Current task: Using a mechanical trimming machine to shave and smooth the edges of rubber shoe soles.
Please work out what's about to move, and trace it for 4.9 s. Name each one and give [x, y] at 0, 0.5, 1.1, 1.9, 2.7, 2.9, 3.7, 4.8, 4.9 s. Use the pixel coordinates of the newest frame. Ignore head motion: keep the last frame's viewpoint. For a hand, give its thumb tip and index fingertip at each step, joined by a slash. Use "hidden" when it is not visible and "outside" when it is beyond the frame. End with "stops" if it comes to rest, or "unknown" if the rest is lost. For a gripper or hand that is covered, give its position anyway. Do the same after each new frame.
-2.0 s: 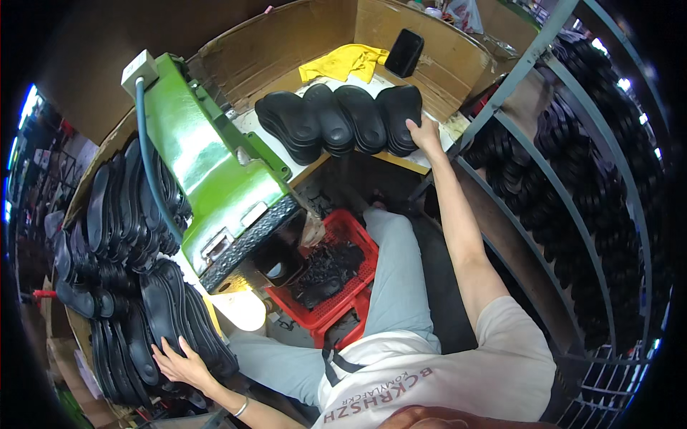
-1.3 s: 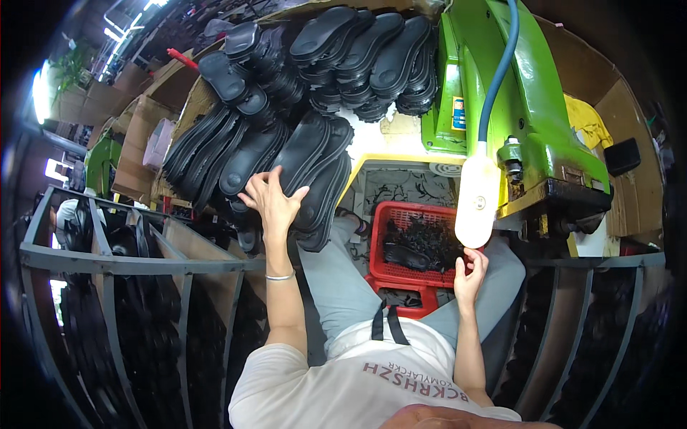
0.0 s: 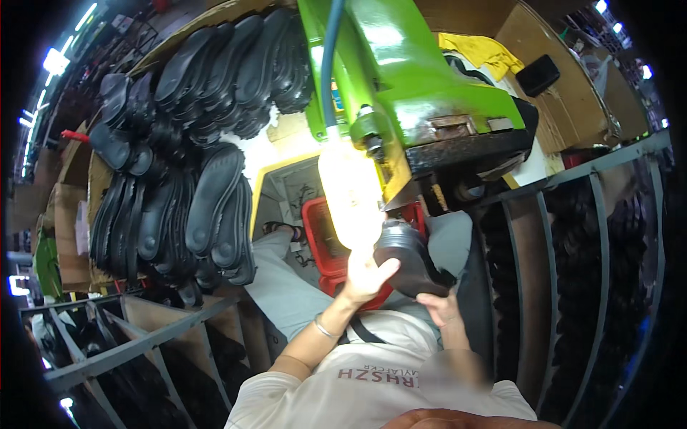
black rubber shoe sole: [408, 261] [417, 263] [438, 238] [381, 261] [404, 237] [370, 250] [405, 257] hidden hidden
black rubber shoe sole: [213, 198] [213, 198] [213, 198] [213, 198] [213, 198] [213, 198] [213, 198] [368, 252] [391, 253]
left hand: [400, 260]/[378, 219] [394, 241]/[389, 232] [397, 236]/[388, 223] [372, 272]/[368, 258] [363, 245]/[355, 224] [323, 247]/[313, 235] [382, 278]/[373, 253] [349, 271]/[327, 227] [372, 250]/[345, 216]
right hand: [420, 299]/[423, 274] [427, 304]/[424, 282] [490, 225]/[495, 208] [397, 226]/[403, 207] [456, 213]/[461, 197] [412, 220]/[420, 178] [423, 226]/[442, 205] [416, 253]/[415, 230] [422, 275]/[426, 246]

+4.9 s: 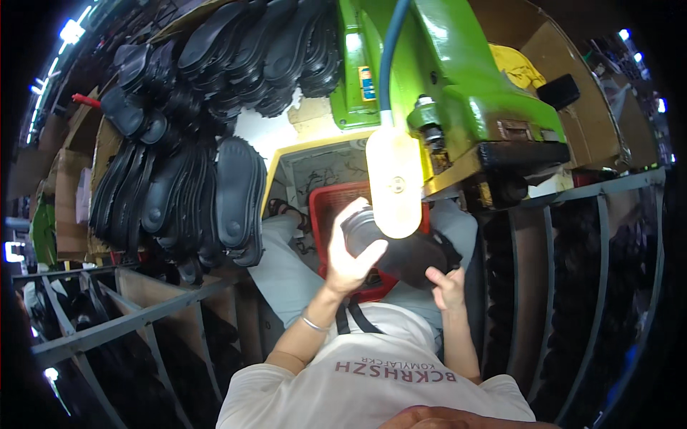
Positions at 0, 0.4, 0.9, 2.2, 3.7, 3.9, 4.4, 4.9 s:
black rubber shoe sole: [403, 249] [423, 258] [430, 230] [458, 245] [426, 232] [402, 232] [409, 252] [403, 253]
left hand: [385, 244]/[360, 206] [417, 219]/[413, 217] [383, 225]/[377, 208] [417, 242]/[411, 224] [383, 225]/[377, 212] [337, 227]/[332, 207] [400, 286]/[388, 274] [372, 233]/[363, 220]
right hand: [428, 273]/[434, 245] [408, 299]/[420, 267] [482, 220]/[492, 195] [496, 260]/[498, 249] [497, 202]/[496, 190] [458, 213]/[460, 194] [409, 219]/[420, 190] [402, 252]/[419, 221]

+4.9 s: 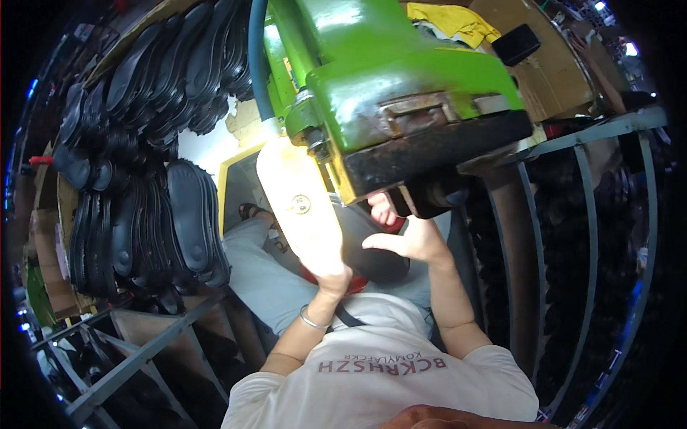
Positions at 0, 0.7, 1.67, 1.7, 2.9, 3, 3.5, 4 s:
black rubber shoe sole: [367, 245] [345, 224] [423, 196] [433, 182] hidden hidden hidden hidden
black rubber shoe sole: [191, 216] [191, 216] [191, 216] [191, 216] [184, 233] [209, 241] [390, 247] [413, 232]
left hand: [331, 229]/[319, 217] [278, 234]/[262, 216] [365, 248]/[365, 229] [372, 238]/[376, 219] [210, 258]/[172, 258] [235, 281]/[190, 264] [389, 229]/[386, 218] [363, 215]/[355, 203]
right hand: [365, 244]/[379, 207] [389, 229]/[400, 217] [402, 229]/[425, 207] [407, 226]/[430, 202] [320, 245]/[318, 233] [330, 241]/[316, 227] [396, 282]/[395, 264] [462, 237]/[467, 217]

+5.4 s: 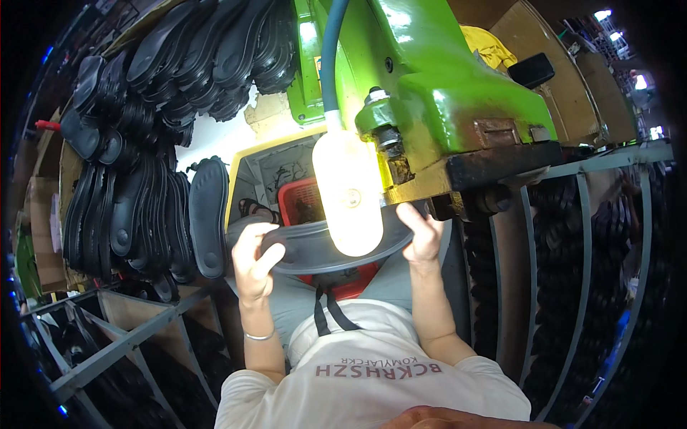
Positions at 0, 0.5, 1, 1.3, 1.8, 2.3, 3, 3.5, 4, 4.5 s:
black rubber shoe sole: [327, 247] [383, 249] [415, 233] [385, 235] [362, 249] [488, 131] hidden hidden hidden hidden
black rubber shoe sole: [208, 217] [208, 217] [208, 217] [208, 217] [208, 217] [215, 212] [379, 271] [398, 245] [429, 229] [372, 235]
left hand: [281, 248]/[272, 227] [382, 223]/[376, 211] [367, 226]/[358, 214] [335, 237]/[328, 219] [349, 278]/[340, 266] [222, 257]/[192, 246] [329, 265]/[338, 252] [391, 215]/[379, 222] [374, 225]/[367, 216] [306, 252]/[295, 236]
right hand: [399, 211]/[409, 181] [386, 225]/[401, 200] [467, 244]/[466, 233] [442, 200]/[447, 187] [366, 217]/[392, 168] [544, 174]/[550, 163] [401, 273]/[387, 242] [374, 287]/[374, 268] [475, 231]/[482, 210] [416, 215]/[423, 191]

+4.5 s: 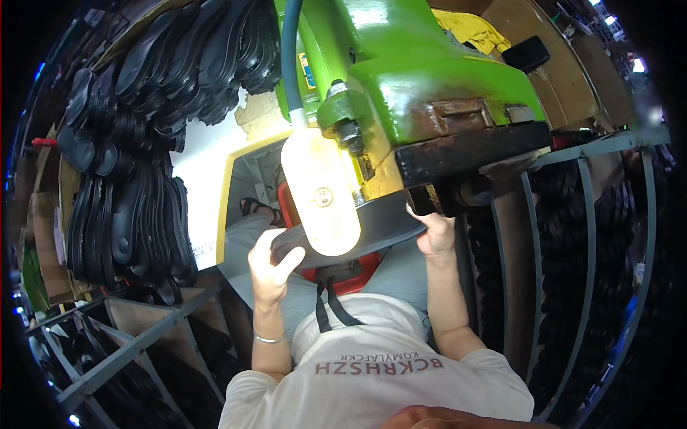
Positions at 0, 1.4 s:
black rubber shoe sole: [360, 231] [378, 219]
left hand: [302, 250]/[290, 234] [315, 224]/[310, 206]
right hand: [411, 207]/[418, 183] [435, 178]/[436, 167]

